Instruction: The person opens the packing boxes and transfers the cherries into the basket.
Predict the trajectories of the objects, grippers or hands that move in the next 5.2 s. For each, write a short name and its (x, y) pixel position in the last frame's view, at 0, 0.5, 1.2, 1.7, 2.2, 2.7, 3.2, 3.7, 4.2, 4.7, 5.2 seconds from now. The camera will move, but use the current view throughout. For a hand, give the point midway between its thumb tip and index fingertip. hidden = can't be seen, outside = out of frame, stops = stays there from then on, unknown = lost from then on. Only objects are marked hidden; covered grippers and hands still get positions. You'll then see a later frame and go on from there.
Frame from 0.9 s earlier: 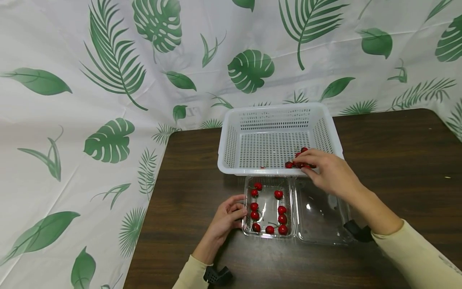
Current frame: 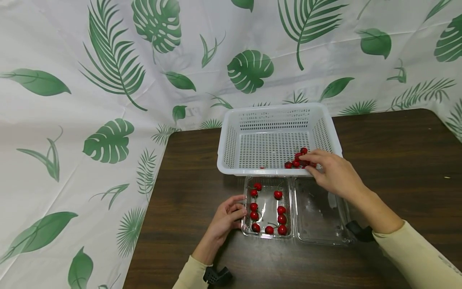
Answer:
red cherry: (269, 230) (269, 230) (269, 230) (269, 230) (267, 229) (267, 227) (268, 222) (271, 211) (275, 200) (283, 184) (294, 169)
right hand: (305, 165) (305, 166) (271, 218) (271, 229) (268, 231) (269, 228) (269, 223) (272, 213) (275, 202) (283, 188) (294, 172)

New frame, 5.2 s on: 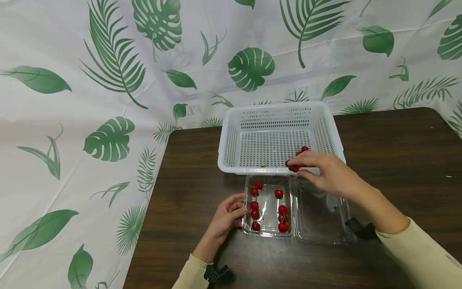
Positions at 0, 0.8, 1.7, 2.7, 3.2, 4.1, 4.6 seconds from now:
red cherry: (295, 168) (309, 161) hidden hidden hidden hidden hidden
right hand: (295, 170) (306, 161) (307, 161) (276, 209) (281, 227) (281, 226) (279, 221)

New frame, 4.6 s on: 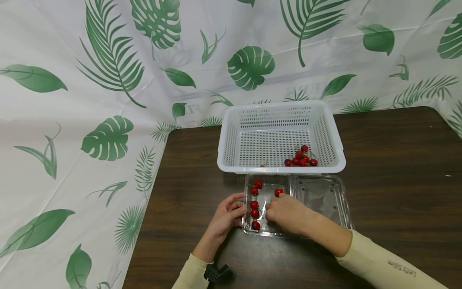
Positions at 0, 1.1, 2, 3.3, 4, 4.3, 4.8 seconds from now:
red cherry: hidden hidden (284, 175) (307, 161) (311, 162) hidden hidden
right hand: (279, 220) (270, 215) (284, 180) (307, 161) (309, 161) (307, 163) (274, 197)

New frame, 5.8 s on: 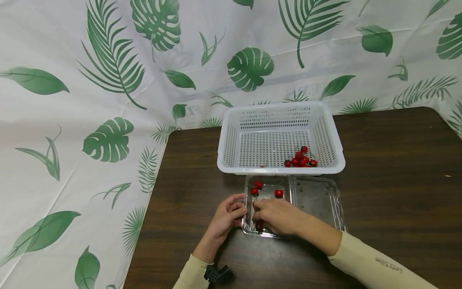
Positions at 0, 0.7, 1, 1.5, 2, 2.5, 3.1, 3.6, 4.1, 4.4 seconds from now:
red cherry: hidden (262, 218) (263, 216) (268, 206) (283, 184) (299, 167) (310, 163) (313, 161) stops
right hand: (261, 224) (264, 221) (263, 220) (265, 210) (280, 190) (295, 171) (307, 164) (311, 162) (312, 163) (304, 167)

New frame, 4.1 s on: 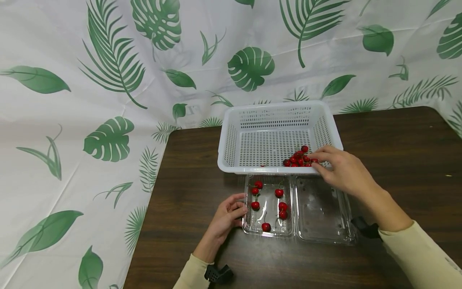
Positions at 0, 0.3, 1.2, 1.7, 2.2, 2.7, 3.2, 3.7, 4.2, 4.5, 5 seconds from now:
red cherry: (279, 193) (279, 193) hidden hidden hidden hidden hidden (278, 188) (293, 170) (307, 164) (310, 162)
right hand: (313, 163) (304, 167) (279, 199) (277, 202) (278, 206) (277, 209) (267, 208) (274, 193) (291, 176) (300, 168) (306, 164)

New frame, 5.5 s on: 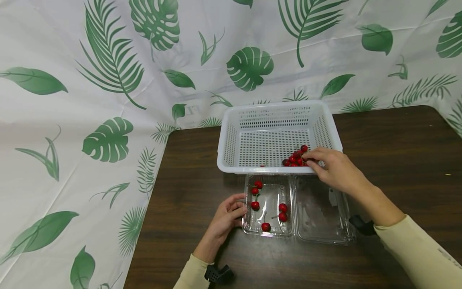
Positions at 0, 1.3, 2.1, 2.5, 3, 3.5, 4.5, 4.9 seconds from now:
red cherry: (255, 206) (255, 206) (259, 211) (261, 212) (262, 208) (270, 196) (304, 164) (314, 161)
right hand: (308, 161) (259, 204) (258, 211) (264, 214) (263, 210) (271, 199) (303, 165) (310, 162)

